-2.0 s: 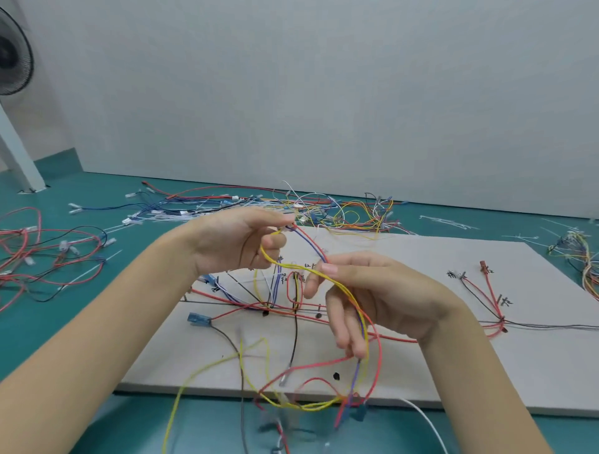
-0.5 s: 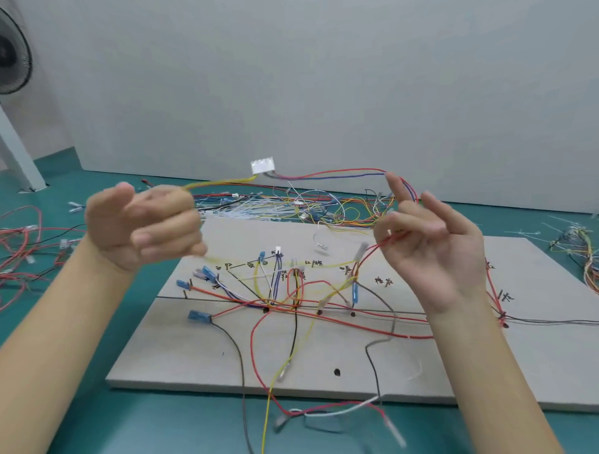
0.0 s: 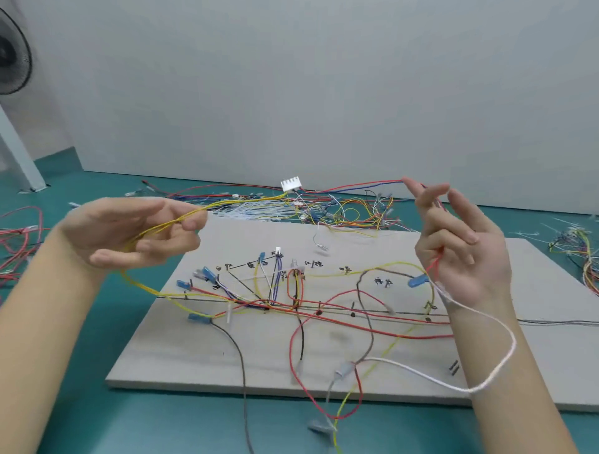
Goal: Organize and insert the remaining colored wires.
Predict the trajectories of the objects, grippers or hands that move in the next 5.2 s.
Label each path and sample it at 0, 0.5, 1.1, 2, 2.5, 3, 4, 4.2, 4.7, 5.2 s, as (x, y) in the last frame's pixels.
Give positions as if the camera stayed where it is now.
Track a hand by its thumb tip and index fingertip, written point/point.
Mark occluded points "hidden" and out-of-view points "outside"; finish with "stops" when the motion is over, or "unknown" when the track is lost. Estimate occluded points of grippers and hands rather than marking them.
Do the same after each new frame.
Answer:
red, yellow and blue wire harness with white connector: (309, 280) (314, 289) (331, 305) (300, 292) (301, 298) (305, 311) (302, 304) (297, 309) (295, 309) (284, 312)

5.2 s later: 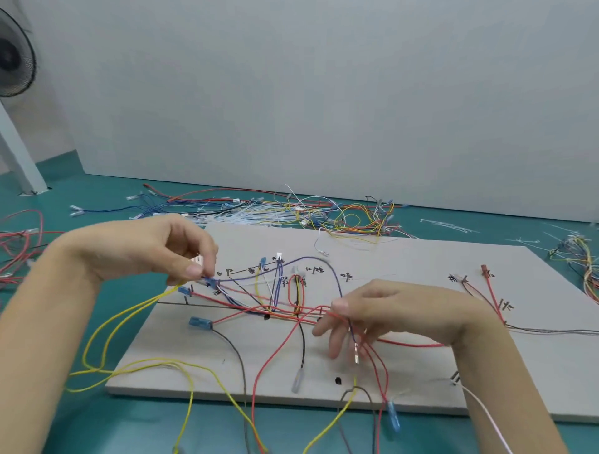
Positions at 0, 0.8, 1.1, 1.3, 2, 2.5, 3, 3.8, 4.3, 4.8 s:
red, yellow and blue wire harness with white connector: (285, 318) (286, 313) (287, 309) (285, 306) (283, 320) (283, 324) (289, 326) (294, 322) stops
left hand: (201, 284)/(205, 280) (231, 252)/(229, 258) (233, 241)/(234, 228) (229, 231)/(233, 220) (184, 309)/(184, 296) (177, 309)/(177, 300) (180, 306)/(177, 296) (187, 310)/(180, 298) (179, 306)/(181, 295) (179, 302)/(180, 296)
right hand: (328, 308)/(318, 336) (367, 297)/(325, 284) (352, 251)/(351, 276) (324, 272)/(309, 261) (354, 270)/(343, 282) (351, 284)/(350, 298) (357, 283)/(356, 296) (377, 287)/(380, 295) stops

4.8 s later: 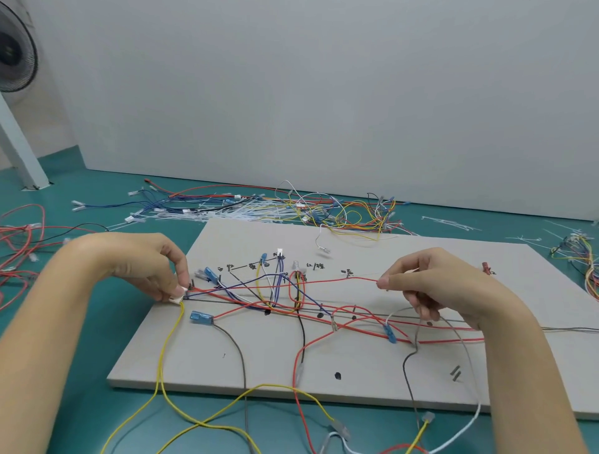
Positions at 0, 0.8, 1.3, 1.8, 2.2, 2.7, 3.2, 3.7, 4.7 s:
red, yellow and blue wire harness with white connector: (295, 318) (306, 318) (327, 324) (307, 315) (304, 314) (302, 314) (312, 310) (322, 315) (326, 330)
left hand: (180, 296)/(181, 290) (253, 273)/(264, 272) (338, 320)/(323, 331) (245, 220)/(231, 229) (237, 316)/(219, 334) (257, 309)/(245, 310) (307, 290)/(311, 292) (322, 308)/(322, 309) (345, 310)/(354, 313)
right hand: (379, 284)/(381, 291) (412, 240)/(399, 236) (411, 256)/(400, 253) (409, 270)/(400, 268) (407, 269)/(402, 268) (404, 277)/(403, 281) (413, 277)/(401, 273) (410, 302)/(398, 300) (397, 279)/(395, 276)

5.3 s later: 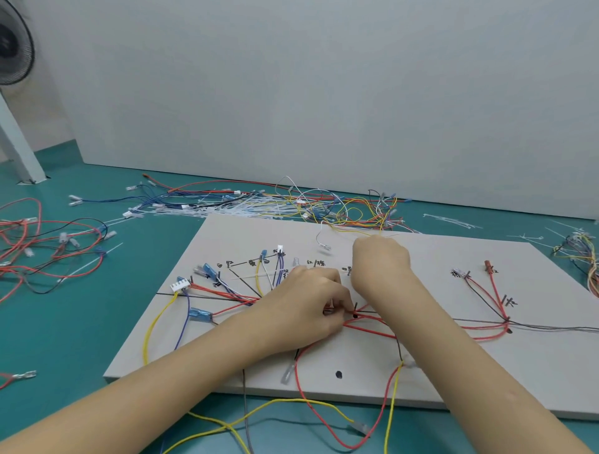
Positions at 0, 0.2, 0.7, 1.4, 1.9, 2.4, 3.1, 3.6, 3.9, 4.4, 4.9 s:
red, yellow and blue wire harness with white connector: (323, 332) (322, 332) (319, 321) (311, 317) (311, 323) (325, 324) (329, 324) (329, 323) (327, 326) (330, 325) (326, 313)
left hand: (347, 309)/(357, 312) (346, 310)/(356, 312) (331, 289)/(339, 298) (312, 276)/(327, 278) (317, 287)/(357, 276) (357, 304)/(363, 301) (372, 303)/(359, 302) (371, 303)/(362, 303) (369, 303)/(353, 302) (369, 312)/(356, 301) (348, 337)/(309, 334)
right hand: (366, 261)/(361, 249) (365, 257)/(360, 244) (395, 258)/(387, 257) (336, 284)/(326, 272) (340, 302)/(335, 291) (375, 319)/(373, 312) (391, 261)/(356, 257) (352, 267)/(345, 260) (339, 256)/(338, 259) (331, 257)/(335, 265) (333, 259)/(334, 267)

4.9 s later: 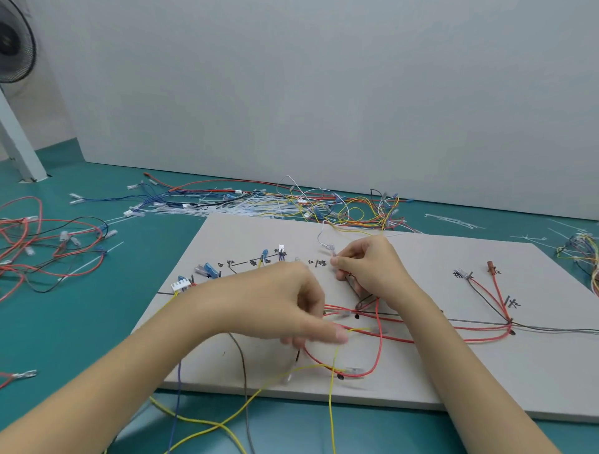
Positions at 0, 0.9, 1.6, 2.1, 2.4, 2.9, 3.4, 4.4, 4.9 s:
red, yellow and blue wire harness with white connector: (328, 314) (293, 310) (297, 308) (305, 316) (301, 307) (295, 303) (294, 303) (307, 306) (324, 308)
left hand: (349, 338)/(310, 335) (262, 272)/(274, 271) (336, 252)/(319, 275) (383, 290)/(371, 301) (327, 262)/(327, 268) (266, 240)/(268, 246) (269, 225)/(265, 237) (292, 287)/(283, 299) (337, 303)/(329, 316)
right hand: (334, 259)/(335, 267) (333, 262)/(335, 266) (332, 259)/(336, 271) (337, 260)/(337, 268) (337, 257)/(336, 269) (322, 257)/(326, 268) (321, 251)/(325, 263) (332, 257)/(325, 264) (336, 298)/(335, 305)

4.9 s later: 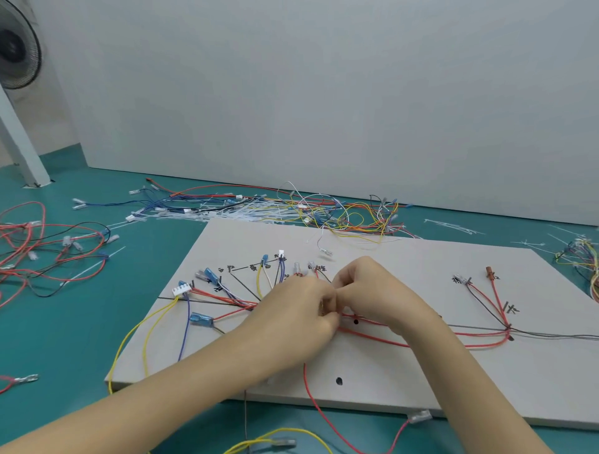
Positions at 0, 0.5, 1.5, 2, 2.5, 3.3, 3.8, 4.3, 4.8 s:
red, yellow and blue wire harness with white connector: (323, 314) (330, 313) (359, 318) (361, 316) (361, 314) (305, 296) (278, 294) stops
white wiring layout board: (362, 320) (362, 320) (362, 320) (362, 320) (361, 318) (313, 292) stops
left hand: (336, 308)/(328, 321) (345, 287)/(349, 295) (362, 308)/(358, 312) (363, 302)/(357, 304) (360, 299)/(359, 301) (310, 283)/(307, 281) (368, 299)/(372, 307) (368, 292)/(368, 302) (404, 302)/(392, 309)
right hand: (335, 304)/(335, 310) (341, 308)/(355, 313) (419, 319)/(432, 314) (425, 317)/(429, 329) (438, 312)/(421, 297) (361, 290)/(361, 283) (382, 298)/(387, 303) (401, 261)/(392, 262) (437, 278)/(443, 287)

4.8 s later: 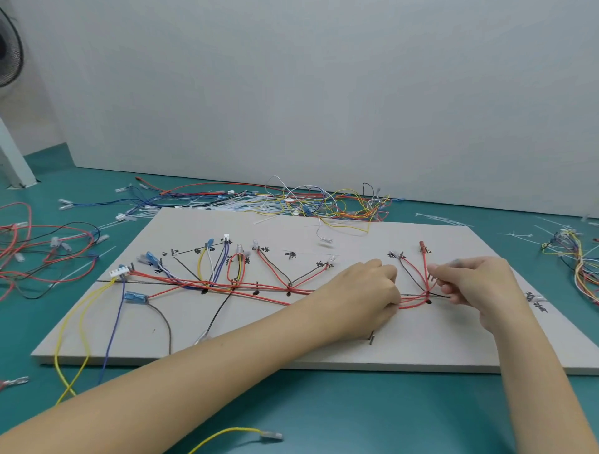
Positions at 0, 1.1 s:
left hand: (395, 295)/(384, 302) (393, 289)/(423, 289)
right hand: (428, 271)/(434, 279) (424, 260)/(427, 265)

